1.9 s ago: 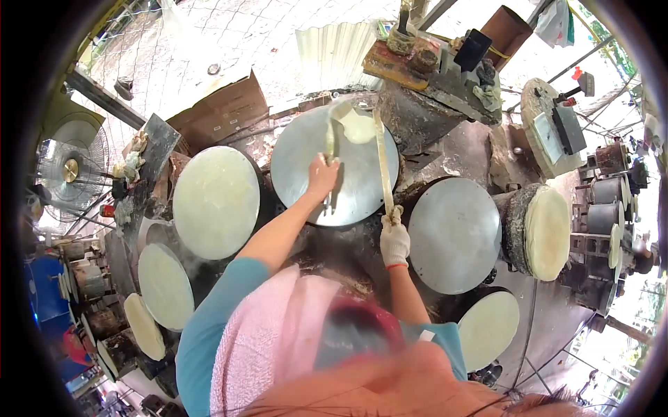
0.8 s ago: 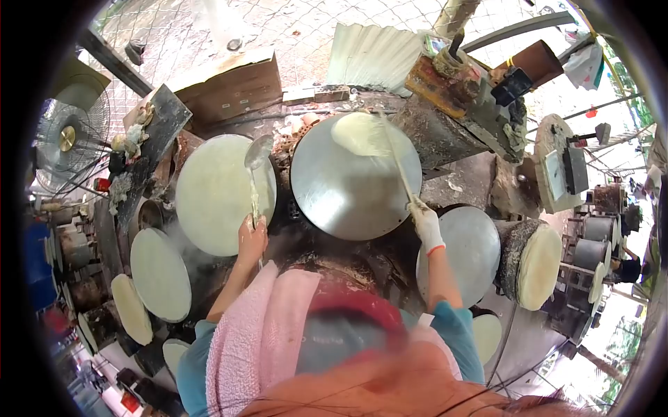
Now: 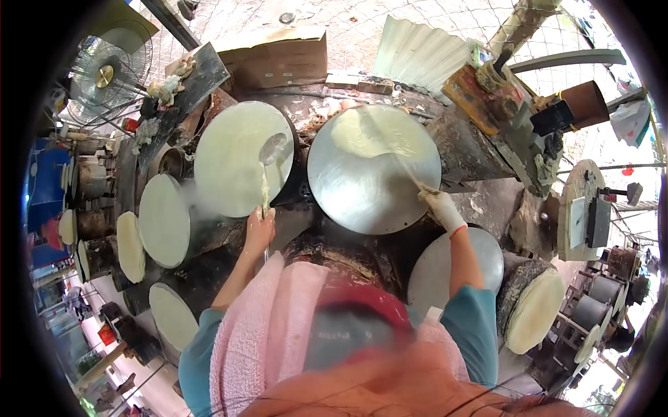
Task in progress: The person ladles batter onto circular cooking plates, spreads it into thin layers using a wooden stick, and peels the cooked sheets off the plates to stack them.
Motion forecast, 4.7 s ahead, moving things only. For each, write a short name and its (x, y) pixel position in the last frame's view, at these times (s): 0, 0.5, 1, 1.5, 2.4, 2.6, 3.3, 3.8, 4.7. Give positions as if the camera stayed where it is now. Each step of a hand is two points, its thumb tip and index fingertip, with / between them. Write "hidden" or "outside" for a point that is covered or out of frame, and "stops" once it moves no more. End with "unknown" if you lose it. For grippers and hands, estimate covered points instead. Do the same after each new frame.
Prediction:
metal ladle: (265, 188) (275, 177) (289, 191) (263, 184) (230, 209) (243, 217) (267, 233) (257, 244) (294, 225)
long wooden spreading stick: (399, 158) (373, 177) (369, 195) (323, 188) (354, 214) (390, 205) (395, 212) (414, 147) (416, 227)
left hand: (273, 210)/(271, 218) (277, 196)/(271, 198) (277, 212)/(273, 211) (251, 213)/(252, 205) (233, 235)/(234, 238) (246, 245)/(247, 246) (272, 260)/(272, 262) (264, 269)/(264, 272) (299, 252)/(297, 259)
right hand: (421, 196)/(419, 188) (413, 206)/(409, 200) (404, 223)/(400, 216) (311, 211)/(306, 213) (349, 239)/(349, 243) (384, 242)/(384, 247) (398, 253)/(402, 250) (421, 172)/(432, 159) (415, 252)/(414, 246)

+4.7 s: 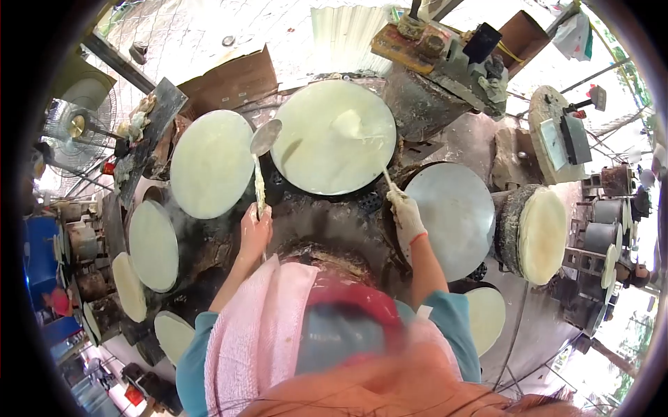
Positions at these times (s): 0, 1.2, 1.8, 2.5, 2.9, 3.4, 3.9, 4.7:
metal ladle: (259, 182) (269, 149) (373, 227) (455, 277) (423, 216) (334, 266) (279, 366) outside
long wooden spreading stick: (383, 170) (320, 173) (440, 333) (514, 370) (594, 322) (542, 232) (517, 301) outside
thin round cooked sheet: (485, 320) (485, 320) (485, 320) (472, 333) (530, 329) (555, 236) (543, 239) (543, 239)
left hand: (269, 209)/(269, 217) (263, 147)/(257, 152) (350, 225)/(358, 239) (437, 276)/(442, 289) (407, 217)/(414, 229) (322, 280)/(336, 284) (277, 382)/(288, 382) outside
right hand: (390, 194)/(388, 190) (322, 212)/(325, 205) (412, 347)/(418, 343) (482, 369)/(486, 369) (565, 337)/(571, 334) (549, 240)/(551, 233) (526, 282)/(526, 266) outside

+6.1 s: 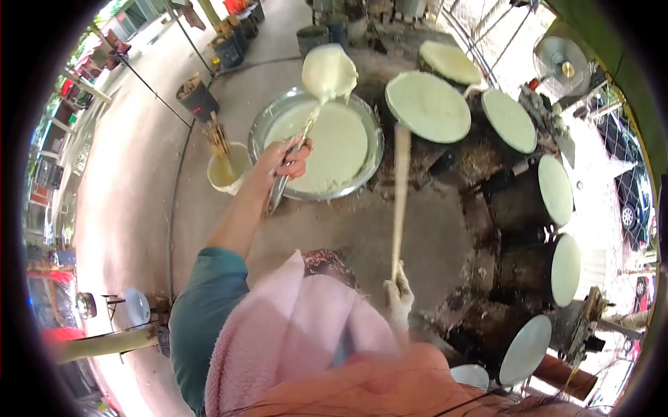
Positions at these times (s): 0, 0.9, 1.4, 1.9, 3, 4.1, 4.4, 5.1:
metal ladle: (309, 123) (530, 271) (546, 370) (562, 351) (569, 310) (562, 310) (557, 321) (575, 305)
long wooden spreading stick: (399, 224) (490, 353) (515, 388) (522, 369) (533, 361) (536, 358) (537, 359) (555, 328)
left hand: (299, 133)/(311, 147) (527, 266)/(520, 272) (545, 370)/(539, 370) (557, 348)/(558, 345) (564, 309)/(561, 308) (558, 309)/(559, 304) (556, 315)/(557, 311) (573, 298)/(571, 296)
right hand: (390, 280)/(400, 265) (466, 352)/(467, 355) (503, 380)/(498, 386) (519, 360)/(514, 361) (520, 366)/(517, 365) (524, 373)/(521, 370) (523, 376)/(520, 374) (554, 321)/(553, 317)

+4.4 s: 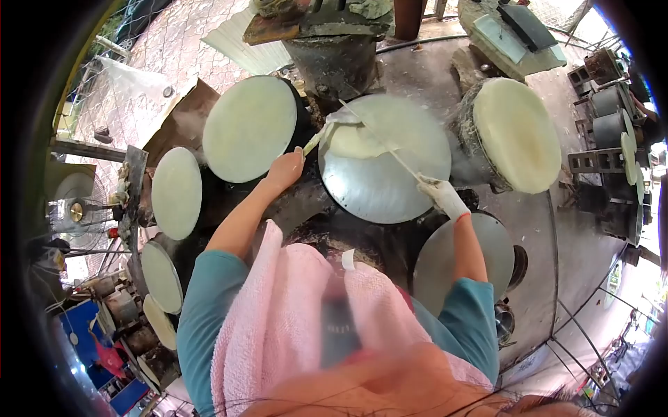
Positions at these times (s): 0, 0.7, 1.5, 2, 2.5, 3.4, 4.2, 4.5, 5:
metal ladle: (313, 142) (264, 153) (237, 174) (261, 202) (270, 202) (324, 174) (343, 171) (348, 158) (490, 289)
long wooden spreading stick: (390, 151) (320, 169) (374, 209) (410, 211) (435, 158) (413, 226) (347, 210) (359, 226) (486, 316)
left hand: (303, 158)/(296, 157) (254, 177)/(255, 174) (237, 198)/(238, 200) (265, 225)/(263, 230) (273, 229)/(272, 233) (320, 196)/(315, 200) (347, 182)/(346, 183) (337, 161)/(338, 168) (484, 295)/(476, 298)
right hand: (423, 187)/(422, 180) (309, 185)/(304, 189) (363, 230)/(368, 235) (403, 230)/(404, 233) (438, 189)/(455, 186) (408, 253)/(405, 248) (332, 230)/(330, 228) (349, 239)/(358, 230) (447, 336)/(457, 334)

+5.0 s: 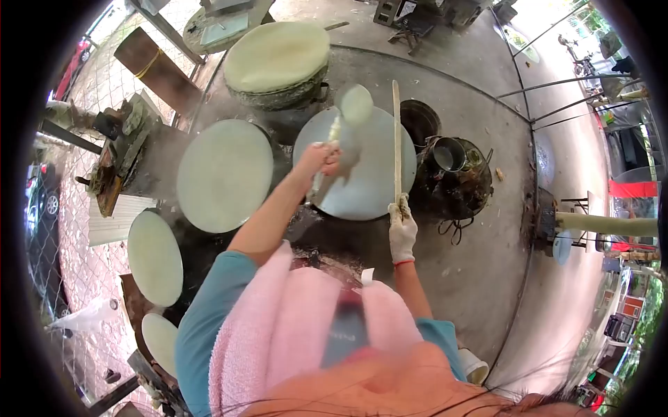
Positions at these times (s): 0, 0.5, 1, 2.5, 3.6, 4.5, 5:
metal ladle: (333, 136) (291, 126) (262, 193) (298, 246) (352, 242) (282, 311) (321, 306)
long wooden spreading stick: (398, 156) (378, 160) (400, 149) (374, 157) (398, 197) (395, 194) (407, 196)
left hand: (337, 144)/(337, 153) (309, 154)/(306, 147) (275, 212)/(274, 216) (319, 257)/(322, 264) (352, 263)/(343, 262) (303, 319)/(304, 320) (341, 311)/(344, 314)
right hand: (394, 207)/(402, 195) (384, 198)/(382, 196) (410, 188)/(410, 180) (413, 157)/(405, 155) (408, 222)/(407, 223) (399, 206)/(400, 207) (414, 206)/(412, 208)

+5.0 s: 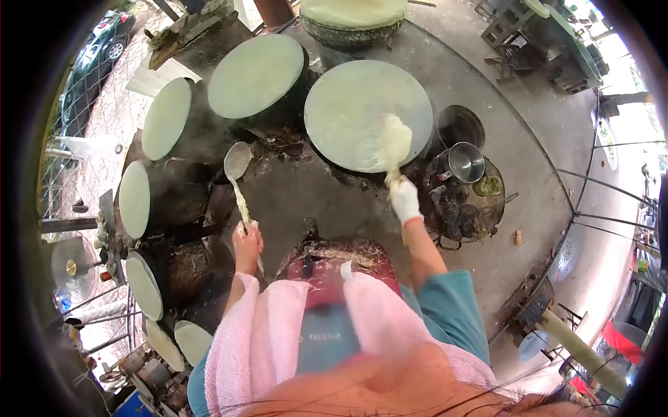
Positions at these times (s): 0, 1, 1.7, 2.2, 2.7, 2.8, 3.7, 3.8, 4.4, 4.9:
metal ladle: (241, 204) (246, 221) (270, 189) (345, 109) (341, 140) (331, 139) (127, 270) (129, 292) (177, 351) (193, 364)
long wooden spreading stick: (394, 167) (379, 83) (402, 167) (419, 167) (356, 163) (356, 155) (159, 216) (140, 229) (118, 269) (110, 274)
left hand: (255, 221)/(256, 226) (262, 235)/(264, 240) (284, 208)/(285, 215) (350, 121)/(346, 124) (353, 141)/(350, 145) (335, 136)/(333, 141) (132, 274)/(134, 273) (134, 295)/(135, 292) (181, 352)/(175, 345) (195, 362)/(189, 359)
right hand: (393, 179)/(393, 182) (408, 127)/(412, 113) (409, 188)/(405, 184) (414, 204)/(419, 196) (358, 194)/(357, 190) (367, 191)/(366, 186) (177, 217)/(175, 206) (155, 233)/(157, 228) (126, 271)/(126, 268) (119, 277)/(120, 277)

